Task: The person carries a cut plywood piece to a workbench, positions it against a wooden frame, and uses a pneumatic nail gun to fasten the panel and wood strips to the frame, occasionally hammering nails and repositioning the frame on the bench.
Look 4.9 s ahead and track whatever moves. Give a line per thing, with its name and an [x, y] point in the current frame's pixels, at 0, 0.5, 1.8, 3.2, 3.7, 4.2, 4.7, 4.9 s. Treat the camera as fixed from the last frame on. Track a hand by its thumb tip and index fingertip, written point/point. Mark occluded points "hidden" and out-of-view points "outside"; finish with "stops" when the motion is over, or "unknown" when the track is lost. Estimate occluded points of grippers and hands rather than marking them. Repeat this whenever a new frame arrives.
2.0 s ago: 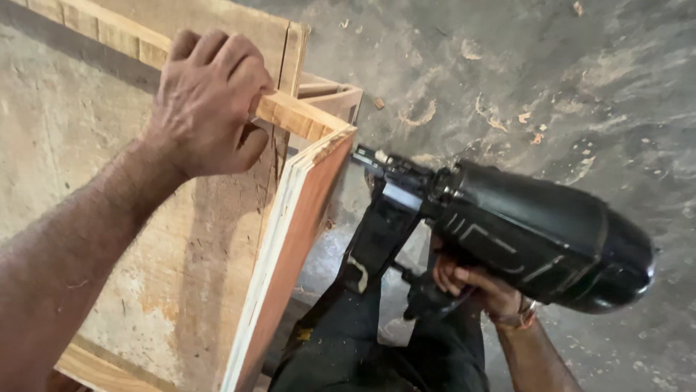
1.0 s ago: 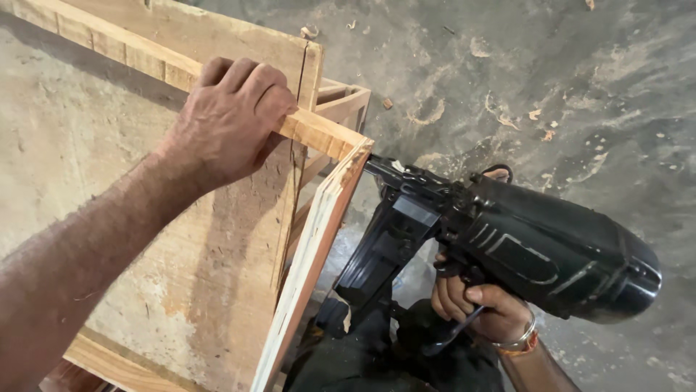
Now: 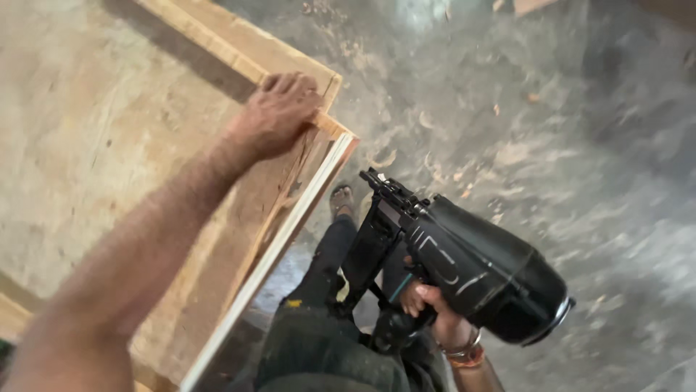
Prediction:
black pneumatic nail gun: [457, 261] [422, 348] outside outside outside hidden hidden hidden
wooden frame with two rails and a plywood side: [310, 191] [245, 296] [213, 315] [213, 315] [213, 315] [236, 348] [168, 288] [135, 263]
left hand: [315, 117]/[317, 107] [283, 280]/[250, 260] outside outside outside outside outside outside
right hand: [425, 293]/[411, 272] [415, 347]/[417, 338] outside outside outside outside outside outside

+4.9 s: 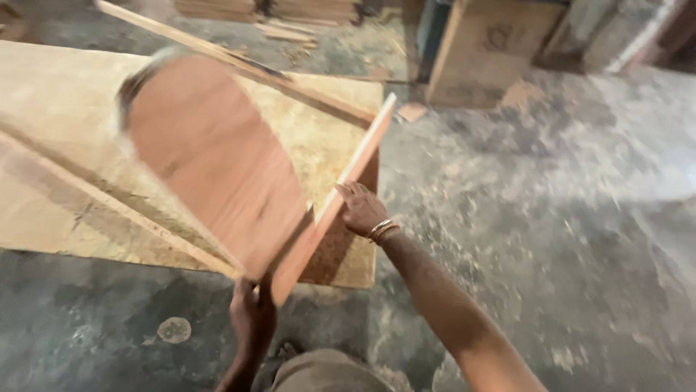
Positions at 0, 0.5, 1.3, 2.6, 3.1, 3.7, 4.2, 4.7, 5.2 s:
wooden frame with two rails and a plywood side: [294, 212] [235, 228] [129, 234] [126, 227] [116, 224] [89, 219] [68, 217] [62, 203] [30, 175]
left hand: [265, 277]/[258, 282] [159, 275]/[147, 276] [45, 217]/[40, 221] [75, 236]/[69, 213] [50, 215]/[41, 204] outside outside outside outside
right hand: [344, 212]/[335, 187] [310, 185]/[305, 157] [171, 212]/[186, 204] [194, 228]/[201, 209] [228, 243]/[232, 233] [237, 245]/[241, 240] [214, 244]/[224, 239] [210, 237]/[217, 229] [191, 215]/[199, 203]

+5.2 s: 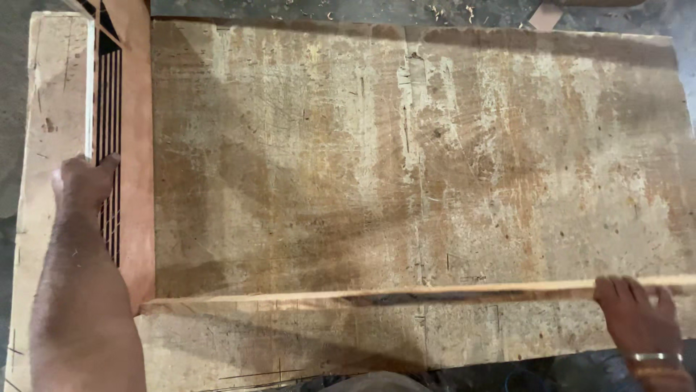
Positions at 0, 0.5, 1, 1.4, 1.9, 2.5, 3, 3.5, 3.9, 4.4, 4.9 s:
wooden frame with two rails and a plywood side: [397, 295] [393, 354] [426, 347] [429, 359] [398, 359] [238, 362] outside stops
cut plywood panel with rounded end and black print: hidden hidden hidden hidden hidden [119, 354] [119, 354] [119, 354] [104, 280] [52, 284] outside
left hand: [122, 153]/[93, 164] [113, 221]/[80, 226] [351, 348]/[354, 327] [332, 356]/[334, 338] [332, 348]/[333, 332] [255, 389]/[245, 364] outside [59, 371]/[53, 358] [105, 326]/[110, 299] outside outside
right hand: [596, 302]/[601, 285] [511, 340]/[514, 320] [519, 331]/[524, 322] [503, 332]/[508, 326] [480, 326]/[487, 311] [310, 327]/[304, 310] outside/[220, 381] outside outside outside outside

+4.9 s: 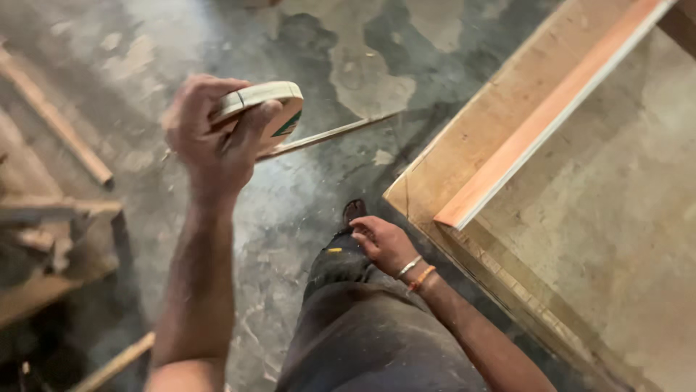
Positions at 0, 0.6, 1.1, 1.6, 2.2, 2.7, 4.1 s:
cut plywood panel with rounded end and black print: [272, 136] outside outside outside outside outside outside
right hand: [356, 237]/[355, 225] [306, 340]/[301, 313] outside outside outside outside outside

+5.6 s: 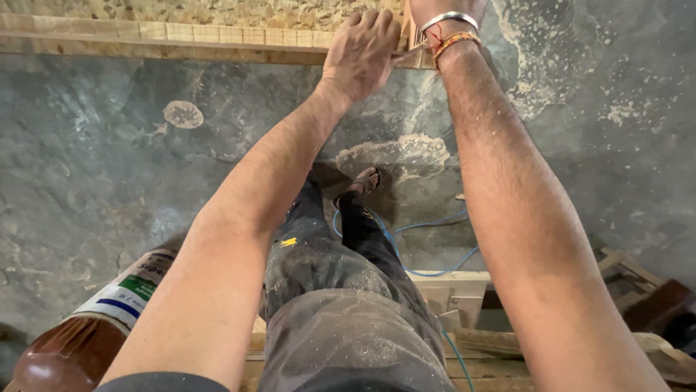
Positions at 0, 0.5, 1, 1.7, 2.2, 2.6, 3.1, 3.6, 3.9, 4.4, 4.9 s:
black pneumatic nail gun: hidden hidden hidden outside outside outside [458, 313] [522, 104] [533, 53] [540, 50] [505, 70]
wooden frame with two rails and a plywood side: [207, 35] [201, 34] [203, 34] [129, 23] stops
left hand: [399, 57]/[388, 32] [409, 61]/[391, 17] [415, 50]/outside [418, 44]/outside unknown

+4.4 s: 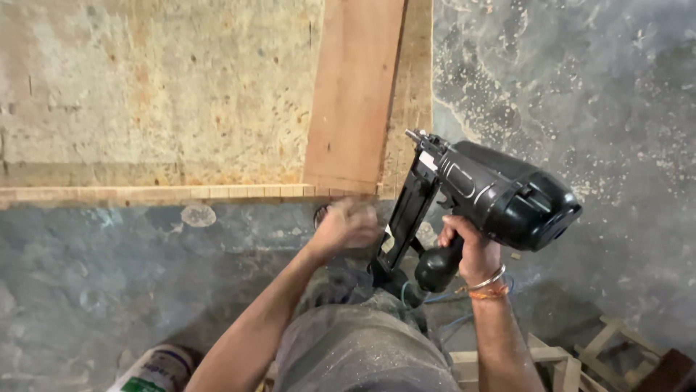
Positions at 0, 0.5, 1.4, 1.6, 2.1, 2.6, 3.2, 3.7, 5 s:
black pneumatic nail gun: [484, 196] [463, 206] [453, 173] [448, 175] [448, 171] [437, 169] [443, 166] [442, 161] [461, 182]
wooden frame with two rails and a plywood side: [163, 194] [163, 194] [163, 194] [163, 194] [163, 194] [163, 194] [197, 201] [201, 206] [217, 201]
cut plywood panel with rounded end and black print: [355, 87] [358, 71] [412, 25] [406, 24] [391, 53] [384, 167] [387, 146] [386, 163] [383, 166]
left hand: [368, 213]/[370, 207] [347, 51]/[329, 50] [419, 73]/[400, 65] [407, 94]/[390, 60] [411, 77]/[380, 55] [405, 59]/[381, 54] [379, 214]/[369, 186] [372, 207]/[366, 196] [384, 196]/[355, 168]
right hand: [452, 218]/[454, 233] [431, 232]/[425, 234] [431, 198]/[433, 203] [426, 199]/[429, 202] [416, 194]/[419, 196] [389, 196]/[403, 192] [393, 194]/[403, 184] [391, 190]/[401, 178] [432, 210]/[436, 211]

